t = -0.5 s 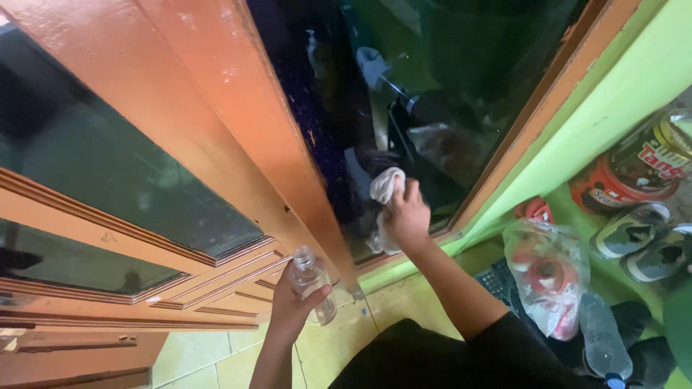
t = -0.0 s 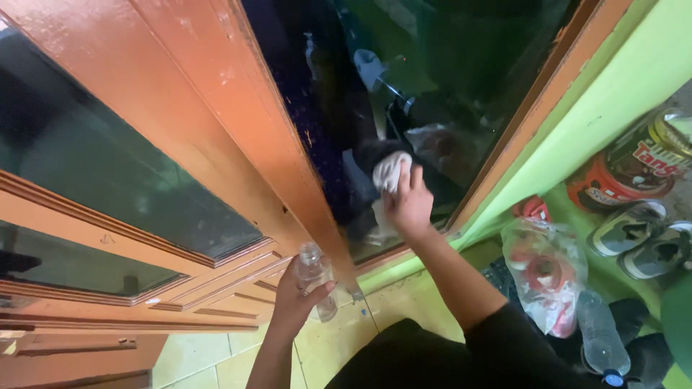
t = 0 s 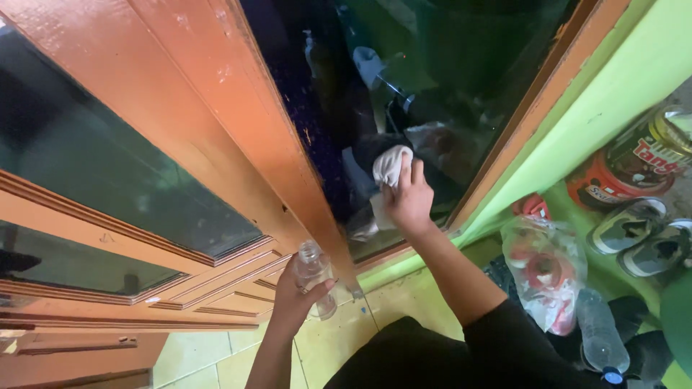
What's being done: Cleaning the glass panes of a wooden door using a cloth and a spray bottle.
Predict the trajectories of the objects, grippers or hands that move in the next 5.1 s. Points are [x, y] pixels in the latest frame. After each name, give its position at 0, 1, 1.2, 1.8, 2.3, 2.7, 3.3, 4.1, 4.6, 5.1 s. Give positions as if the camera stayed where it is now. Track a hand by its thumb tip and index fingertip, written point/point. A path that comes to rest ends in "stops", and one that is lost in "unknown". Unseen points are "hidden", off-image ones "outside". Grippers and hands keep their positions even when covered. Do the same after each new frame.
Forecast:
white cleaning cloth: [390, 170] [380, 185] [388, 185] [379, 188] [383, 191] [378, 184] [375, 167] [382, 167] [381, 176] [372, 191]
right hand: [385, 191]/[402, 157] [383, 197]/[394, 164] [383, 201]/[392, 168] [380, 196]/[392, 165] [384, 204]/[388, 172] [381, 200]/[384, 167] [377, 182]/[385, 148] [383, 184]/[393, 150] [382, 190]/[390, 155] [382, 205]/[383, 171]

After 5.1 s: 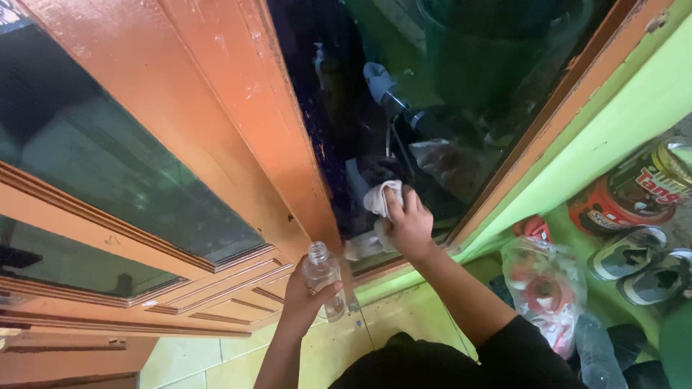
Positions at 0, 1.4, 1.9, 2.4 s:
right hand: [389, 216]/[391, 183] [386, 219]/[387, 187] [388, 216]/[390, 184] [392, 223]/[391, 197]

